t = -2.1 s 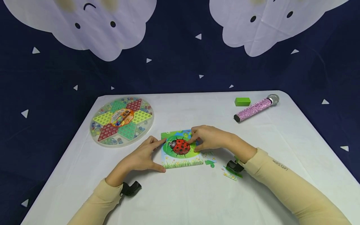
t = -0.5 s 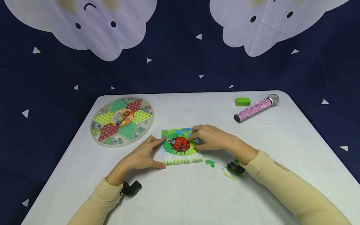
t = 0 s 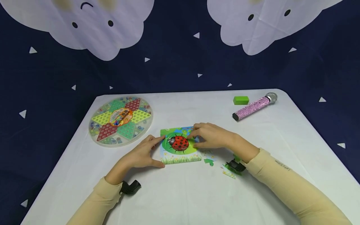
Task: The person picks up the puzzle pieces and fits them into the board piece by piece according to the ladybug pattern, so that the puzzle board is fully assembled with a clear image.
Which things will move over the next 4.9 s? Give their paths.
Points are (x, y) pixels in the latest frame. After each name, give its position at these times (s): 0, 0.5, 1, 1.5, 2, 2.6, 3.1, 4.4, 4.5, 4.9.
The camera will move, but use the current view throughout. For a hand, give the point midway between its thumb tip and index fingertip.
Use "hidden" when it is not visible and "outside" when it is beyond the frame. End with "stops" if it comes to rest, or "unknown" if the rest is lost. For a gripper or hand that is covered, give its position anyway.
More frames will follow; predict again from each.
white and teal-green corner puzzle piece: (209, 159) (209, 159) (209, 159) (209, 159) (209, 159) (209, 159) (210, 155) (212, 151) (212, 151) (215, 148)
right hand: (192, 143) (213, 143) (229, 156) (235, 159) (220, 156) (207, 157) (212, 153) (212, 153) (213, 152) (216, 150)

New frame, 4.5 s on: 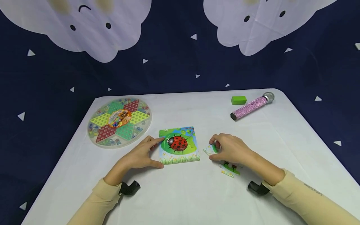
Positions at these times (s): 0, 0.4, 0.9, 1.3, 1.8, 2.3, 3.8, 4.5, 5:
white and teal-green corner puzzle piece: (210, 151) (213, 148) (206, 147) (192, 147) (181, 151) (172, 156) (168, 156) stops
right hand: (211, 152) (215, 149) (209, 148) (195, 149) (183, 152) (175, 157) (170, 157) (169, 157) (181, 148)

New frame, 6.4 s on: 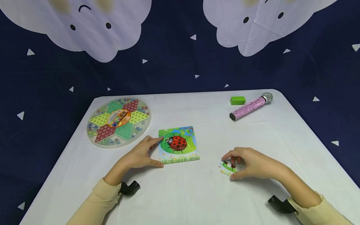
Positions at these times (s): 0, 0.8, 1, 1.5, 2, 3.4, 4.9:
puzzle piece with ladybug legs and grass: (228, 168) (228, 169) (228, 168) (226, 165) (214, 157) (179, 156) (179, 156)
right hand: (227, 170) (228, 171) (227, 170) (227, 167) (216, 159) (182, 156) (180, 157)

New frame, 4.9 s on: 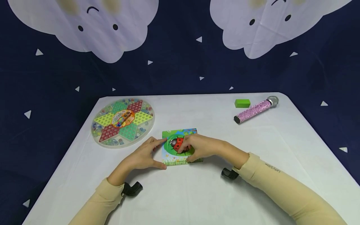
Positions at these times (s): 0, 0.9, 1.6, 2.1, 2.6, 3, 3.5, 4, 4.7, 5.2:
lime-green and white corner puzzle piece: hidden (241, 162) (241, 162) (241, 162) (244, 162) (242, 161) (239, 160) (238, 159) (229, 154) (215, 151)
right hand: (183, 158) (189, 154) (217, 149) (237, 158) (245, 162) (242, 162) (240, 161) (238, 160) (230, 156) (217, 152)

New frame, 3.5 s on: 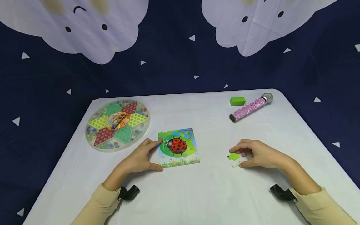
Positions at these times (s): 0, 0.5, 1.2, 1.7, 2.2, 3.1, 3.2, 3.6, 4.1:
lime-green and white corner puzzle piece: (235, 159) (234, 158) (225, 154) (211, 151) (198, 152) (191, 156) stops
right hand: (236, 160) (235, 159) (226, 155) (213, 152) (200, 153) (192, 157) stops

